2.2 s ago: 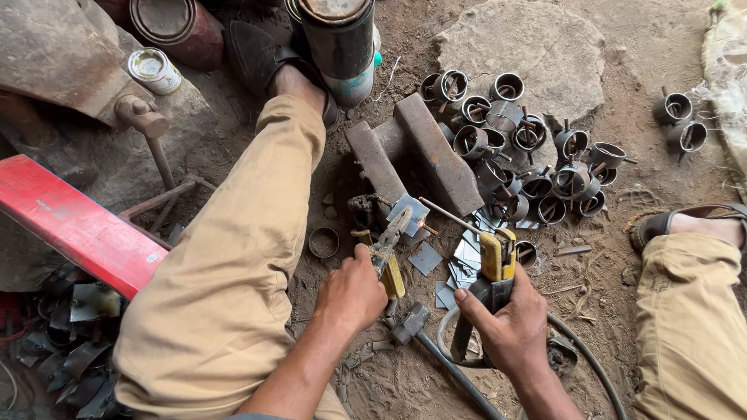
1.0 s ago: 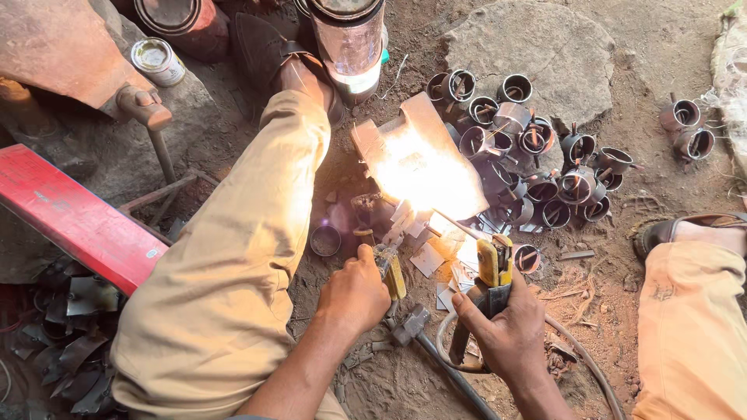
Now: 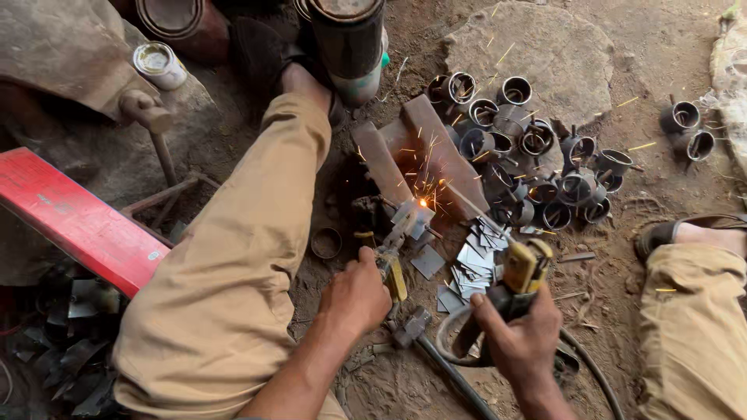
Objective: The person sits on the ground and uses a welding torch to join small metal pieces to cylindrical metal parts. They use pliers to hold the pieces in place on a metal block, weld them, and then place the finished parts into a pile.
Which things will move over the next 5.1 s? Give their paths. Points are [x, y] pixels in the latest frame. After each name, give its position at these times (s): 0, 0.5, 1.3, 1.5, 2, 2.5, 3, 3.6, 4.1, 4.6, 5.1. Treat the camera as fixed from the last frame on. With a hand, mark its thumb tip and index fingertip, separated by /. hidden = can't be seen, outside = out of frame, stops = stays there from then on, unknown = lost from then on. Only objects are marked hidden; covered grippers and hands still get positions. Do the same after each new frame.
yellow and black welding electrode holder: [517, 287] [498, 284] [493, 286] [515, 286] [499, 285] [492, 285] [524, 285] [481, 334] [444, 332] [441, 328] [443, 325]
metal pliers: [393, 240] [395, 240] [393, 241] [394, 241] [395, 240] [393, 241] [393, 242] [374, 246] stops
left hand: [377, 286]/[361, 260] [378, 289]/[360, 259] [375, 290]/[360, 261] [377, 290]/[361, 259] [379, 289]/[361, 258] [373, 287]/[361, 262] [376, 288]/[362, 263] [354, 289]/[342, 265] [355, 287]/[341, 263] [353, 285]/[342, 268] [353, 280]/[344, 266]
right hand: [476, 294]/[500, 284] [462, 297]/[481, 288] [460, 301]/[479, 289] [475, 293]/[498, 288] [462, 298]/[481, 294] [459, 301]/[476, 288] [483, 295]/[506, 287] [452, 346]/[470, 334] [420, 349]/[443, 325] stops

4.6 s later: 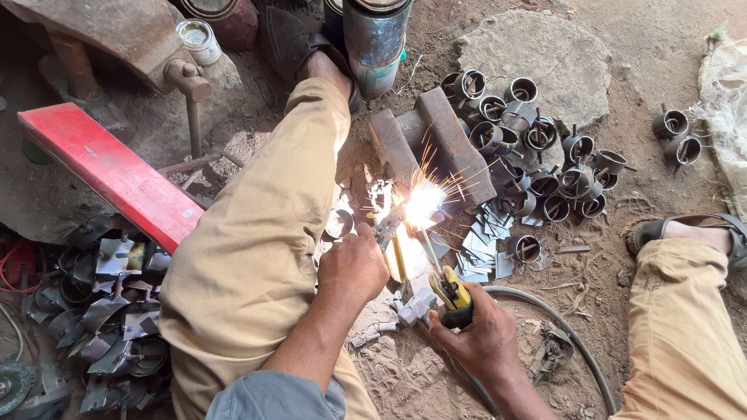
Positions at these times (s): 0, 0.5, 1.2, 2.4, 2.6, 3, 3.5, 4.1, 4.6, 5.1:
yellow and black welding electrode holder: [454, 300] [455, 299] [466, 303] [457, 299] [457, 299] [466, 303] [467, 300] [458, 299] [485, 301] [501, 292]
right hand: [431, 316]/[451, 295] [435, 318]/[454, 294] [440, 314]/[463, 304] [434, 313]/[454, 297] [434, 313]/[455, 294] [437, 309]/[462, 296] [442, 310]/[461, 302] [435, 314]/[454, 297] [452, 301]/[471, 294] [466, 295]/[487, 288]

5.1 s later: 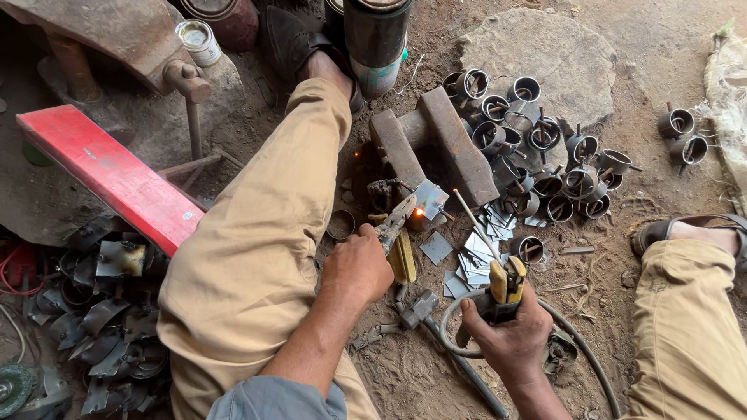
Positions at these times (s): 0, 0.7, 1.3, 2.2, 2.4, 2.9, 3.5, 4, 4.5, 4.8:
yellow and black welding electrode holder: [503, 295] [507, 277] [491, 236] [485, 234] [481, 238] [479, 238] [486, 239] [479, 236] [497, 227] [478, 239]
metal pliers: [393, 223] [400, 225] [406, 227] stops
left hand: [375, 263]/[361, 241] [381, 267]/[367, 236] [389, 267]/[375, 241] [392, 267]/[379, 244] stops
right hand: [467, 299]/[489, 292] [470, 288]/[492, 280] [466, 255]/[485, 246] [460, 258]/[478, 239] [458, 259]/[477, 244] [455, 262]/[474, 250] [459, 260]/[479, 244] [455, 259]/[472, 242] [466, 246]/[485, 242] [467, 272]/[480, 252]

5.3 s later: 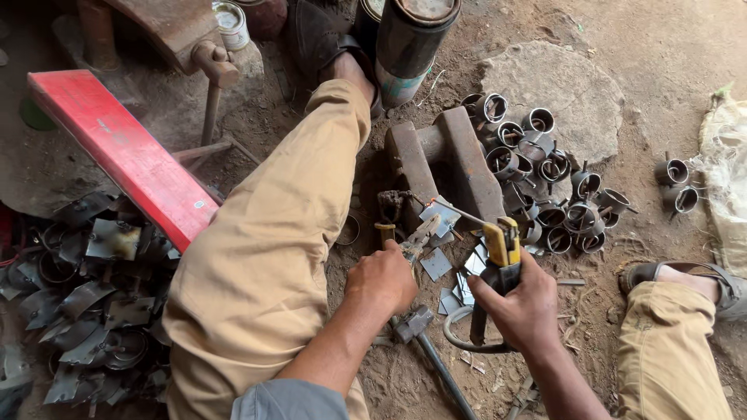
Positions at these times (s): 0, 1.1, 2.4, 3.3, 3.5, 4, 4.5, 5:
left hand: [398, 280]/[383, 253] [397, 276]/[384, 250] [403, 274]/[401, 241] [398, 281]/[385, 256] stops

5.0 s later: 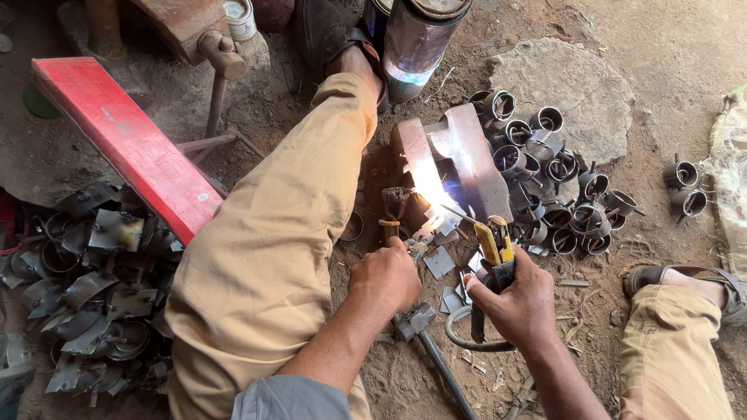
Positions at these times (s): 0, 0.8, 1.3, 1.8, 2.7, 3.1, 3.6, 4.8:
yellow and black welding electrode holder: [496, 259] [505, 259] [495, 255] [490, 256] [495, 250] [512, 258] [494, 255] [545, 257]
right hand: [468, 276]/[487, 260] [477, 276]/[497, 267] [470, 272]/[485, 258] [466, 273]/[483, 264] [478, 276]/[491, 269] [480, 277]/[497, 273] [469, 273]/[488, 265] [503, 275]/[526, 268]

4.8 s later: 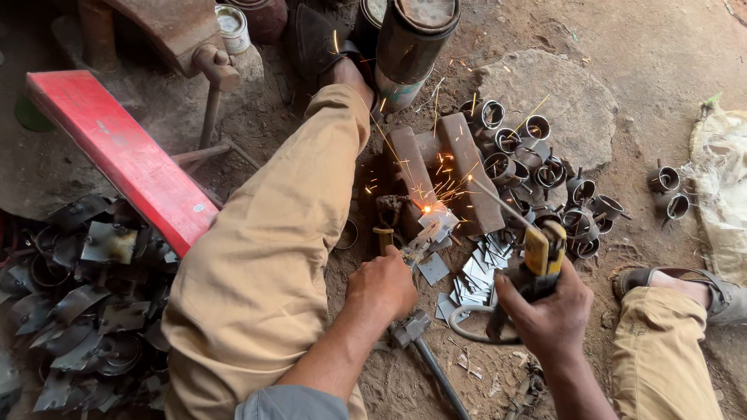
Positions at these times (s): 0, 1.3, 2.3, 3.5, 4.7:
yellow and black welding electrode holder: [540, 262] [546, 372] [557, 402] [536, 414] [536, 414]
metal pliers: [417, 247] [428, 266] [425, 293] [418, 276] [419, 271]
left hand: [400, 286]/[386, 260] [405, 302]/[390, 267] [404, 338]/[409, 336] [410, 311]/[408, 316] [414, 311]/[402, 288]
right hand: [500, 281]/[521, 273] [511, 357]/[514, 344] [524, 364]/[523, 361] [475, 354]/[483, 337] [485, 341]/[493, 320]

